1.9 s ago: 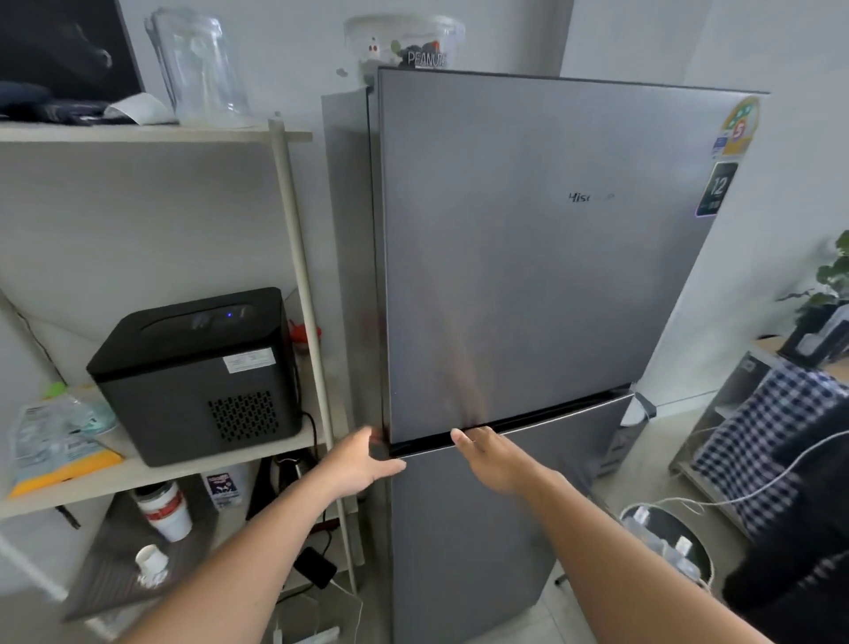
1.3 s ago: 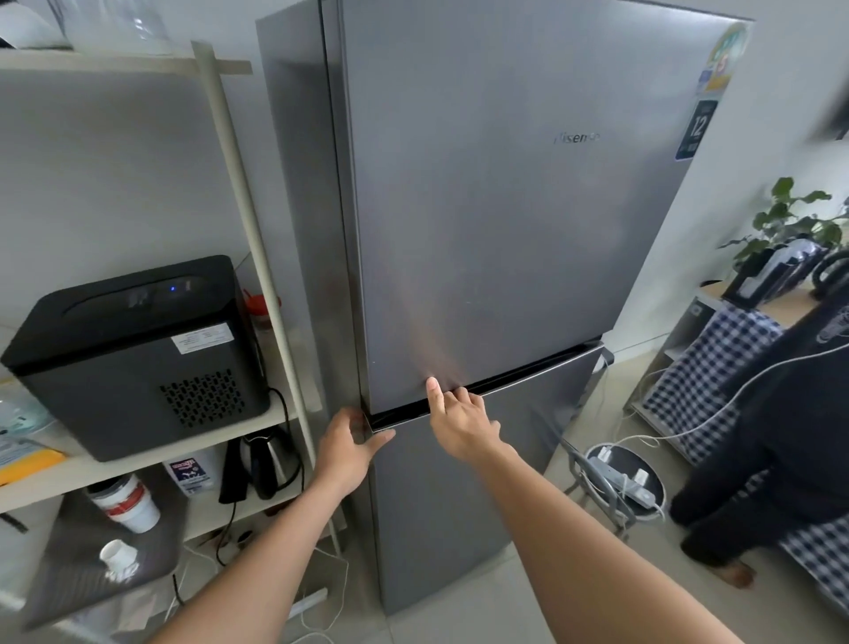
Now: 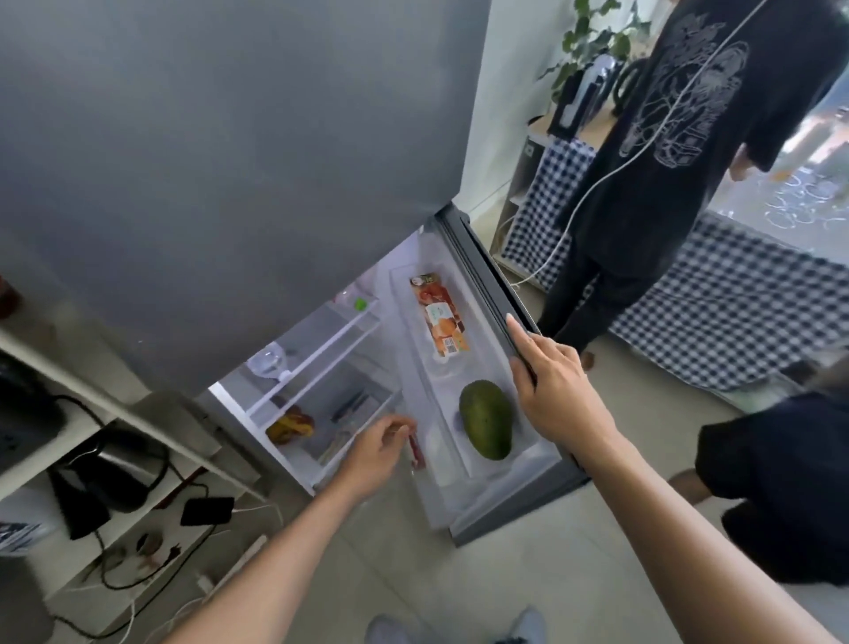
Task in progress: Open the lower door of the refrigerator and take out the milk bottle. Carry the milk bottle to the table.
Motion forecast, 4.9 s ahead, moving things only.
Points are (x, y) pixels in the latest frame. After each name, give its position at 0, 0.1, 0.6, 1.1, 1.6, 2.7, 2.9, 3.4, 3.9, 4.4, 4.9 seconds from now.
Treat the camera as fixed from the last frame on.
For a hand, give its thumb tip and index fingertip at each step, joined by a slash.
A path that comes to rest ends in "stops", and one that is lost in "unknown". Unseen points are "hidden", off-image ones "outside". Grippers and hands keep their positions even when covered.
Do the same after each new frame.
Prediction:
grey lower refrigerator door: (484, 385) (484, 379) (484, 366) (488, 363) (487, 360) (462, 376) (439, 378) (380, 401) (377, 378) (394, 370) (394, 370)
white plastic milk bottle: (435, 451) (435, 451) (435, 451) (456, 459) (451, 481) (358, 477) (326, 496) (239, 550) (203, 580) (263, 563) outside
blue bottle cap: hidden hidden hidden hidden (448, 476) (355, 441) (316, 458) (208, 514) (153, 548) (209, 535) outside
left hand: (405, 430)/(414, 432) (424, 431)/(433, 434) (462, 412)/(456, 435) (468, 429)/(472, 440) (447, 451)/(456, 466) (326, 438)/(348, 461) (285, 462)/(311, 488) (160, 539)/(202, 558) (89, 597)/(146, 568) (171, 582)/(214, 563) outside
right hand: (515, 357)/(515, 314) (524, 355)/(523, 312) (533, 352)/(533, 311) (539, 350)/(539, 309) (539, 348)/(542, 308) (464, 366)/(488, 320) (404, 374)/(460, 326) (305, 412)/(334, 343) (284, 393)/(288, 337) (314, 489)/(275, 427) outside

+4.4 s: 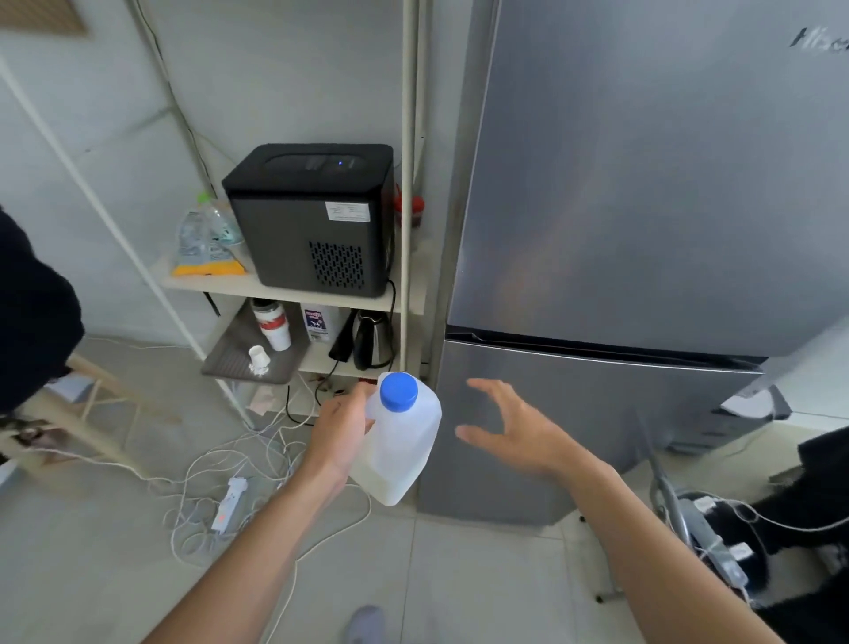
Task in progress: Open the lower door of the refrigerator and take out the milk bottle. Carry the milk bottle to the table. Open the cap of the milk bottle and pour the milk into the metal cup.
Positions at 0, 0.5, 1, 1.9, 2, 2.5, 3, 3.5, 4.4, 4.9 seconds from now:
white plastic milk bottle: (395, 441) (383, 523) outside hidden hidden hidden hidden hidden hidden hidden
blue bottle cap: (398, 390) (359, 461) outside hidden hidden hidden hidden hidden hidden hidden
left hand: (370, 389)/(386, 406) (329, 477)/(352, 495) outside unknown
right hand: (459, 429)/(470, 378) (385, 574)/(376, 460) outside unknown

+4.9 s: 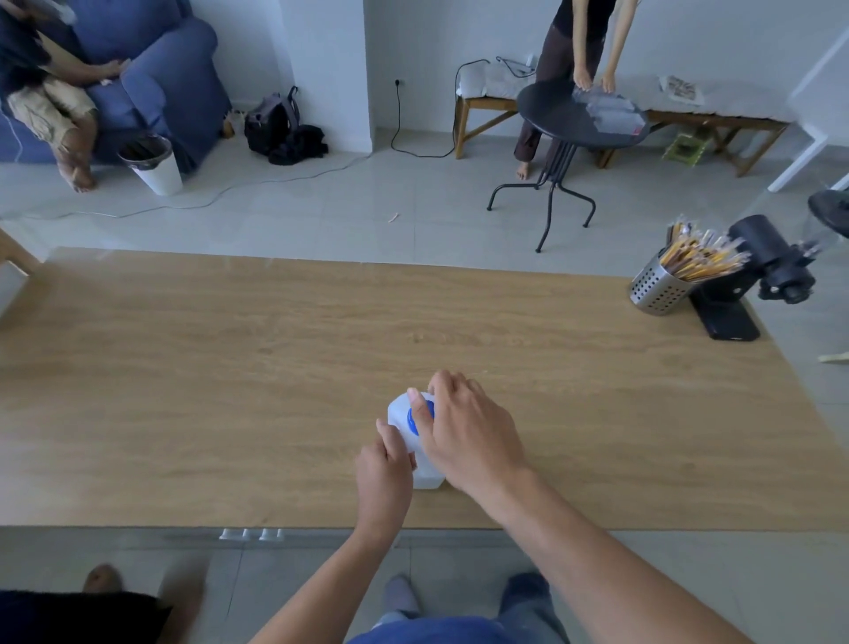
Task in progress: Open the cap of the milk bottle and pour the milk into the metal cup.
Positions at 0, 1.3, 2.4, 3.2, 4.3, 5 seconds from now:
white plastic milk bottle: (417, 449) (427, 437) (427, 434) (428, 438) (405, 449) (397, 436)
blue bottle cap: (418, 417) (517, 389) (527, 464) stops
metal cup with handle: (493, 445) (493, 445) (493, 445) (481, 427) (480, 416) (479, 412)
left hand: (384, 426)/(402, 478) (384, 411)/(383, 447) (382, 411)/(385, 447) (392, 412)/(379, 448) (438, 394)/(409, 413) (441, 388)/(416, 411)
right hand: (415, 389)/(441, 398) (515, 401)/(517, 371) (489, 458)/(525, 425) (491, 446)/(489, 470) (495, 440)/(483, 454) (488, 435)/(476, 449)

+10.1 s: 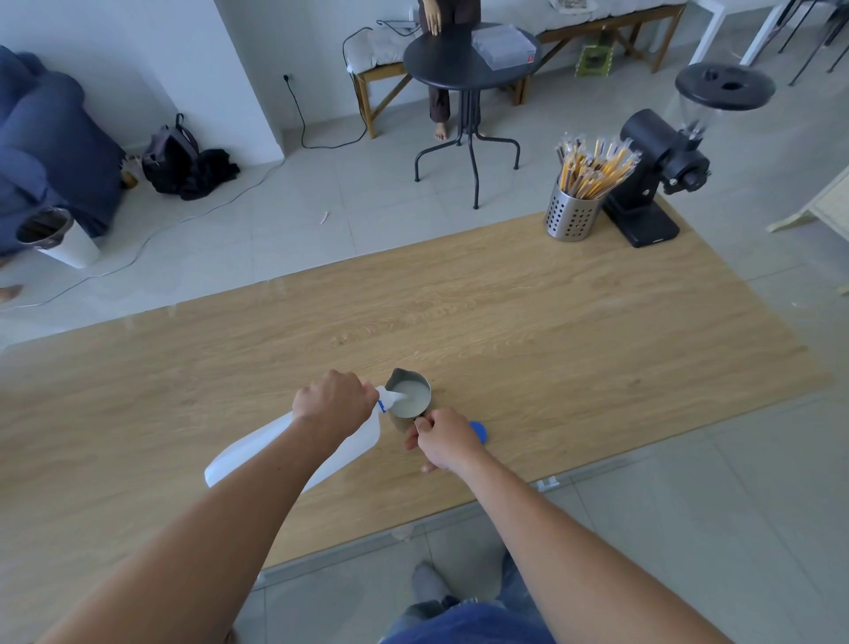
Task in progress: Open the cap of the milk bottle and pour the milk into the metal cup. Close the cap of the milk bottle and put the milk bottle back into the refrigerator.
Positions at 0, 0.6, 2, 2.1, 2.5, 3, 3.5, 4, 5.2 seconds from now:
white plastic milk bottle: (310, 441) (311, 440) (310, 437) (310, 437) (310, 442) (324, 427) (331, 413) (330, 419) (329, 426)
blue bottle cap: (478, 432) (478, 432) (478, 432) (478, 432) (478, 432) (478, 432) (474, 432) (470, 433) (301, 391)
left hand: (360, 381)/(345, 409) (361, 380)/(345, 408) (357, 381)/(347, 406) (358, 380)/(347, 405) (357, 381)/(342, 411) (323, 356)/(297, 386) (293, 390)/(284, 430) (292, 398)/(292, 447) (295, 406)/(280, 439)
right hand: (422, 419)/(414, 433) (423, 418)/(415, 433) (424, 419)/(415, 432) (424, 418)/(414, 433) (423, 418)/(415, 431) (424, 418)/(413, 434) (426, 422)/(416, 435) (466, 436)/(479, 414) (316, 402)/(310, 377)

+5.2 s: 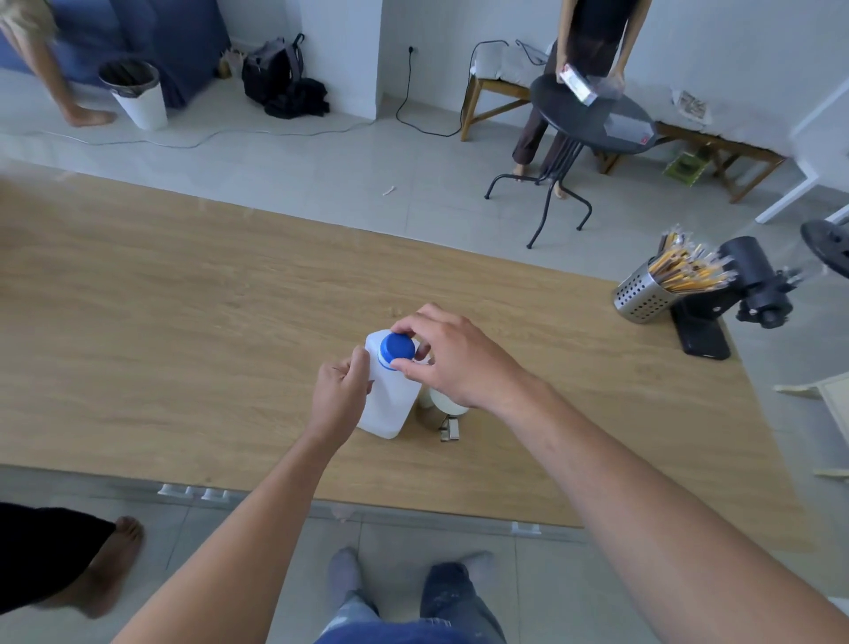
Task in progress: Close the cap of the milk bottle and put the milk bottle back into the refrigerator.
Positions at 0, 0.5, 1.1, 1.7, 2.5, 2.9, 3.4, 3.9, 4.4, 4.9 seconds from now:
white plastic milk bottle: (390, 389) (386, 393) (384, 393) (384, 396) (390, 400) (413, 449) (472, 581) outside outside outside
blue bottle cap: (398, 348) (393, 353) (393, 351) (394, 347) (398, 367) (423, 416) (489, 564) outside outside outside
left hand: (363, 356)/(345, 380) (367, 349)/(345, 377) (365, 346)/(342, 382) (364, 347)/(343, 387) (369, 360)/(347, 395) (390, 405)/(366, 440) (448, 525)/(421, 566) outside outside outside
right hand: (397, 363)/(397, 338) (416, 357)/(376, 345) (377, 359)/(419, 352) (379, 330)/(418, 372) (377, 379)/(401, 342) (400, 426)/(422, 383) (463, 576)/(482, 512) outside outside outside

